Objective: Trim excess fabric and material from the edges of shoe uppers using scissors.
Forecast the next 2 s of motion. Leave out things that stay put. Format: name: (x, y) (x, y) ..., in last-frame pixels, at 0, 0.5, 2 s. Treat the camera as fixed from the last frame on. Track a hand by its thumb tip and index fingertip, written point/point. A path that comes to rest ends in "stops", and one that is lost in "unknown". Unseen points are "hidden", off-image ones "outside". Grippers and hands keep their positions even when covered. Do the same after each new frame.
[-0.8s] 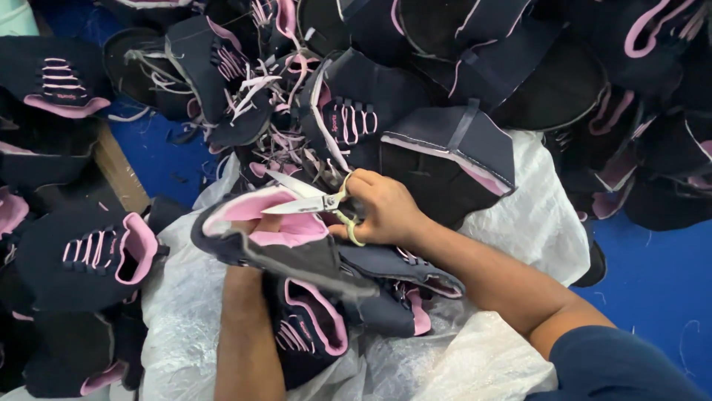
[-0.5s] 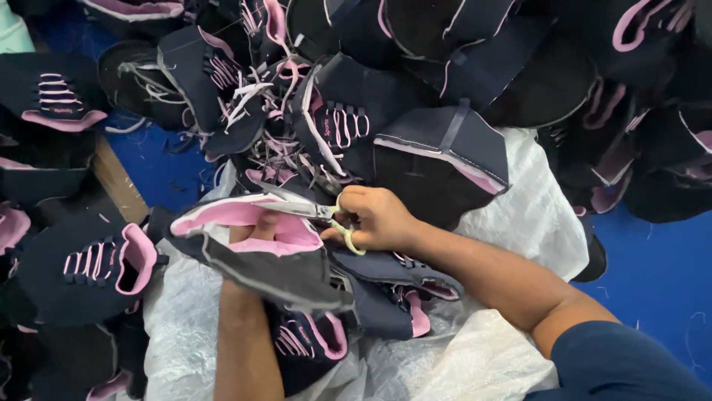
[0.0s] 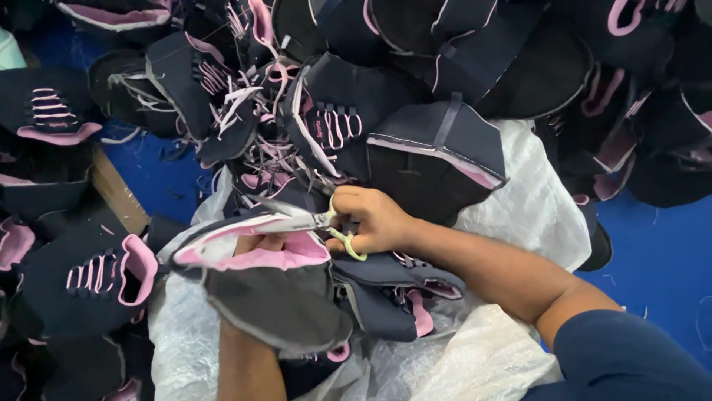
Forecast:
scissors with pale yellow handles: (319, 222) (318, 212) (306, 217)
navy shoe upper with pink lining: (258, 271) (259, 252) (202, 264)
left hand: (277, 220)/(273, 206) (272, 220)/(270, 209) (193, 241)/(211, 242)
right hand: (331, 248)/(342, 222) (326, 241)/(343, 205) (318, 248)/(336, 227)

